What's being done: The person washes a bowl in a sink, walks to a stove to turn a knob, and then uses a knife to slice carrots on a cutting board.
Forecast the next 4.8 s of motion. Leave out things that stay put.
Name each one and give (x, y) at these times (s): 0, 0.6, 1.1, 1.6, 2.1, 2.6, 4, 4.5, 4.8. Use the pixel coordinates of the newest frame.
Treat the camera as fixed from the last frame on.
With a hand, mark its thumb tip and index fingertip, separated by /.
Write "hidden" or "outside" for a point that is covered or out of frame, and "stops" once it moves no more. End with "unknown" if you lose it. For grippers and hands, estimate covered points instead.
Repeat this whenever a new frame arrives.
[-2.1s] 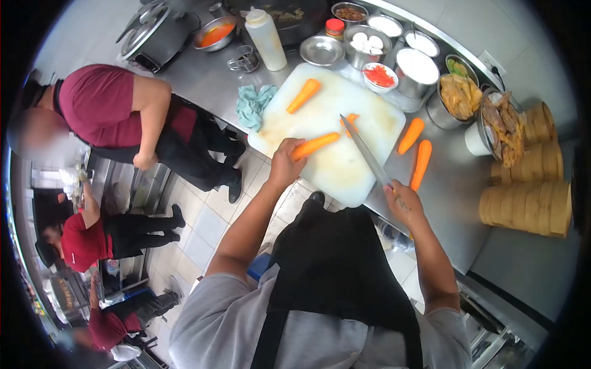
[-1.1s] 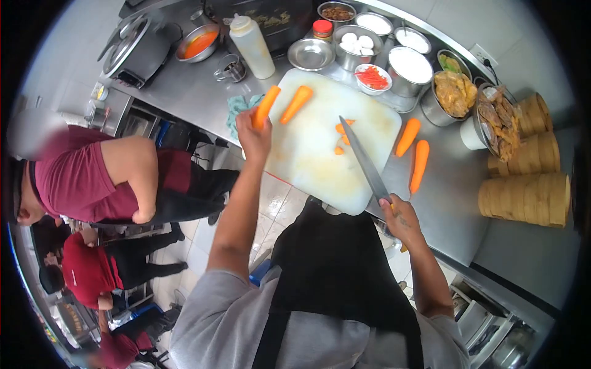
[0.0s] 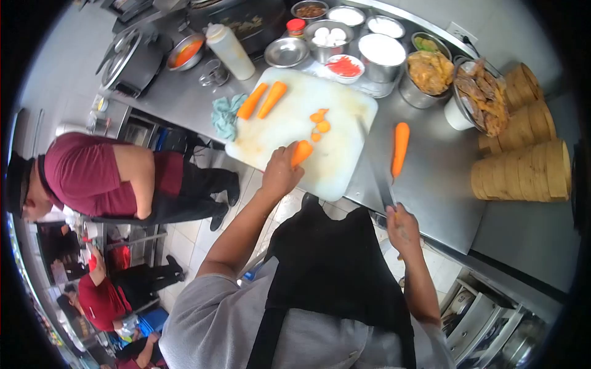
chef's knife with yellow handle: (383, 187) (321, 174) (331, 159) (327, 173) (327, 170) (331, 162) (438, 195) (341, 164) (337, 171)
short thick peeled carrot: (298, 155) (289, 159) (277, 140) (288, 155) (287, 153) (257, 130) (264, 132) stops
long peeled carrot: (400, 149) (400, 149) (400, 149) (400, 149) (400, 149) (400, 149) (392, 141) (291, 159) (288, 160)
left hand: (301, 163)/(300, 138) (293, 163)/(290, 144) (277, 152)/(269, 129) (282, 166)/(282, 150) (283, 166)/(280, 149) (260, 141)/(251, 125) (387, 152)/(386, 132) (295, 162)/(293, 145) (302, 156)/(302, 141)
right hand: (389, 206)/(392, 209) (345, 197)/(350, 198) (346, 177)/(353, 180) (349, 193)/(355, 197) (346, 190)/(355, 194) (345, 180)/(353, 184) (428, 220)/(425, 229) (358, 185)/(365, 187) (358, 194)/(365, 198)

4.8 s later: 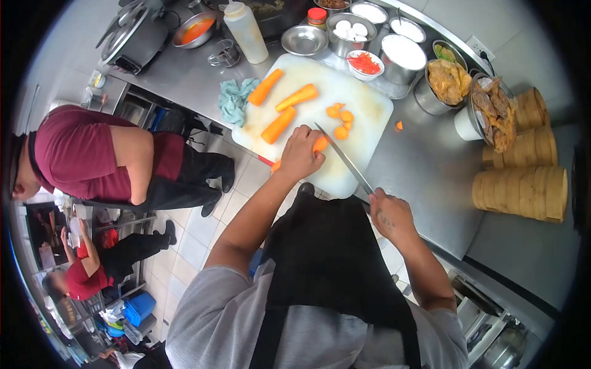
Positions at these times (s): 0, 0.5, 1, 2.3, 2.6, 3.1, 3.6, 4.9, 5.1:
chef's knife with yellow handle: (354, 170) (347, 167) (363, 164) (378, 163) (417, 179) (438, 162) (372, 102) stops
long peeled carrot: (301, 153) (301, 154) (313, 128) (283, 134) stops
bunch of carrot end pieces: (341, 119) (341, 119) (341, 119) (341, 119) (341, 119) (341, 119) (343, 122) (400, 219) (394, 252)
left hand: (317, 151)/(319, 134) (317, 149)/(320, 134) (304, 143)/(298, 123) (356, 161)/(358, 137) (342, 139)/(335, 116) (403, 134)/(407, 132) (349, 116)/(347, 100) (412, 222)/(416, 219) (407, 257)/(413, 254)
right hand: (373, 195)/(380, 200) (362, 187)/(368, 190) (374, 182)/(378, 188) (394, 184)/(404, 171) (424, 204)/(434, 196) (438, 190)/(445, 192) (384, 125)/(392, 115) (417, 214)/(414, 205) (402, 246)/(400, 237)

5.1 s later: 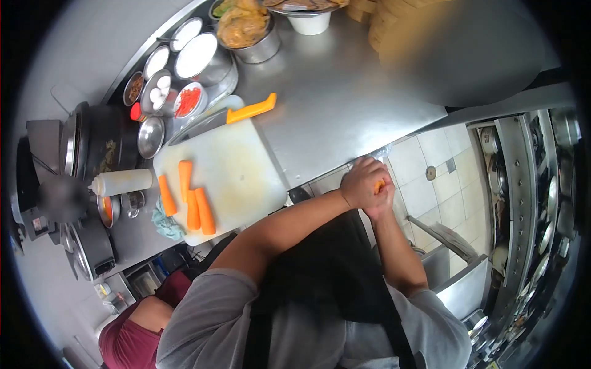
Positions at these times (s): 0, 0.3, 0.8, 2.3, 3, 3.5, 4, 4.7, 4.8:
chef's knife with yellow handle: (222, 118) (222, 118) (222, 118) (222, 118) (222, 118) (214, 119) (319, 63) (328, 67) (327, 70)
tapered peeled carrot: (185, 178) (185, 178) (185, 178) (183, 186) (289, 127) (288, 121) stops
slim peeled carrot: (166, 196) (166, 196) (166, 196) (193, 182) (300, 99) (305, 43) stops
short thick peeled carrot: (192, 210) (192, 210) (192, 210) (176, 195) (273, 121) (270, 128) stops
long peeled carrot: (205, 211) (205, 211) (205, 211) (197, 206) (304, 125) (318, 100) (332, 77) stops
bunch of carrot end pieces: (378, 185) (407, 185) hidden hidden hidden hidden hidden hidden hidden
left hand: (384, 185)/(385, 178) (414, 189)/(417, 174) (289, 169)/(285, 160) (181, 194)/(180, 185) (277, 128)/(262, 128) (230, 177)/(226, 177) (202, 116)/(200, 117) (205, 112)/(204, 115) (207, 113)/(205, 116)
right hand: (380, 171)/(370, 167) (414, 168)/(400, 164) (371, 148)/(363, 154) (185, 190)/(187, 184) (295, 110)/(295, 98) (237, 115)/(229, 107) (350, 102)/(349, 100) (355, 104)/(358, 106) (355, 107)/(358, 108)

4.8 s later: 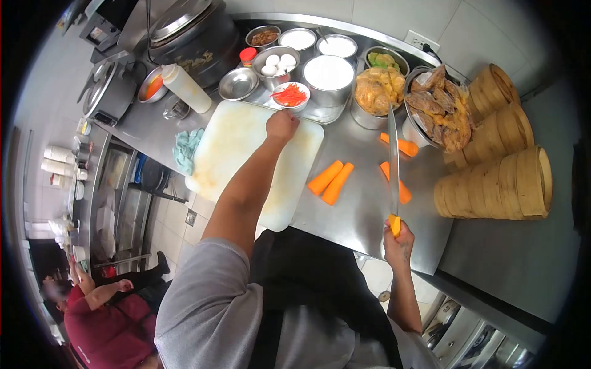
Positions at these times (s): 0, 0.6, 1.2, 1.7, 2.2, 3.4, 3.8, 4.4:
chef's knife with yellow handle: (394, 182) (379, 175) (359, 164) (374, 181) (310, 159) (278, 174) (274, 179) (258, 181)
short thick peeled carrot: (325, 177) (325, 177) (325, 177) (314, 168) (253, 158) (221, 162) (225, 154) (225, 153)
teal cloth: (187, 149) (187, 149) (187, 149) (187, 149) (180, 149) (161, 148) stops
left hand: (294, 118)/(290, 118) (316, 168)/(306, 143) (267, 197)/(260, 180) (313, 173)/(301, 146) (206, 149)/(200, 138) (224, 168)/(230, 157) (231, 162)/(233, 152) (232, 162)/(233, 153)
right hand: (386, 223)/(386, 224) (376, 221)/(376, 218) (364, 211)/(363, 208) (362, 219)/(363, 219) (300, 201)/(304, 203) (283, 201)/(290, 203) (283, 199)/(289, 199) (274, 202)/(277, 198)

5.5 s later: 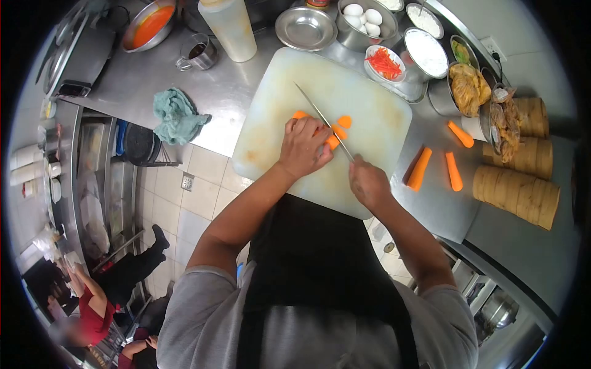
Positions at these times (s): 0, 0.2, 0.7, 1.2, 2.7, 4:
right hand: (356, 168)/(360, 167) (359, 166)/(364, 168) (350, 157)/(356, 160) (345, 155)/(351, 158) (348, 176)/(350, 175) (342, 159)/(348, 163)

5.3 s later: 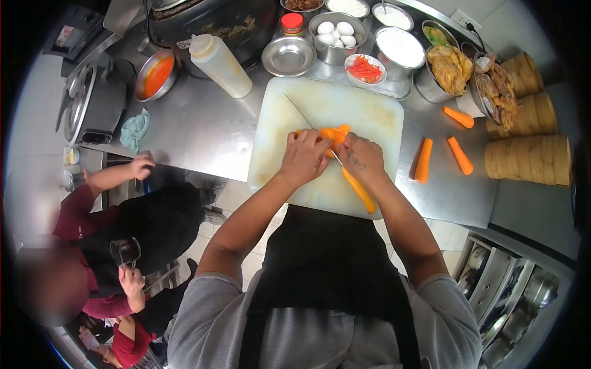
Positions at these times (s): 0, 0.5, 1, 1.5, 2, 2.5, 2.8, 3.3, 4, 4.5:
chef's knife with yellow handle: (331, 150) (330, 141) (339, 160) (327, 144) (321, 138) (322, 144) (321, 141) (319, 137) (318, 137) (327, 148)
left hand: (323, 154)/(328, 142) (317, 150)/(319, 140) (317, 150)/(319, 141) (316, 149)/(318, 139) (315, 148)/(318, 139) (314, 148)/(317, 139) (314, 147)/(316, 139) stops
right hand: (339, 144)/(350, 144) (342, 168)/(349, 167) (362, 192)/(368, 192) (345, 169)/(352, 173) (335, 160)/(342, 161) (338, 168)/(345, 170) (340, 167)/(346, 168) (334, 159)/(341, 161) (332, 160)/(339, 160) (347, 172)/(355, 176)

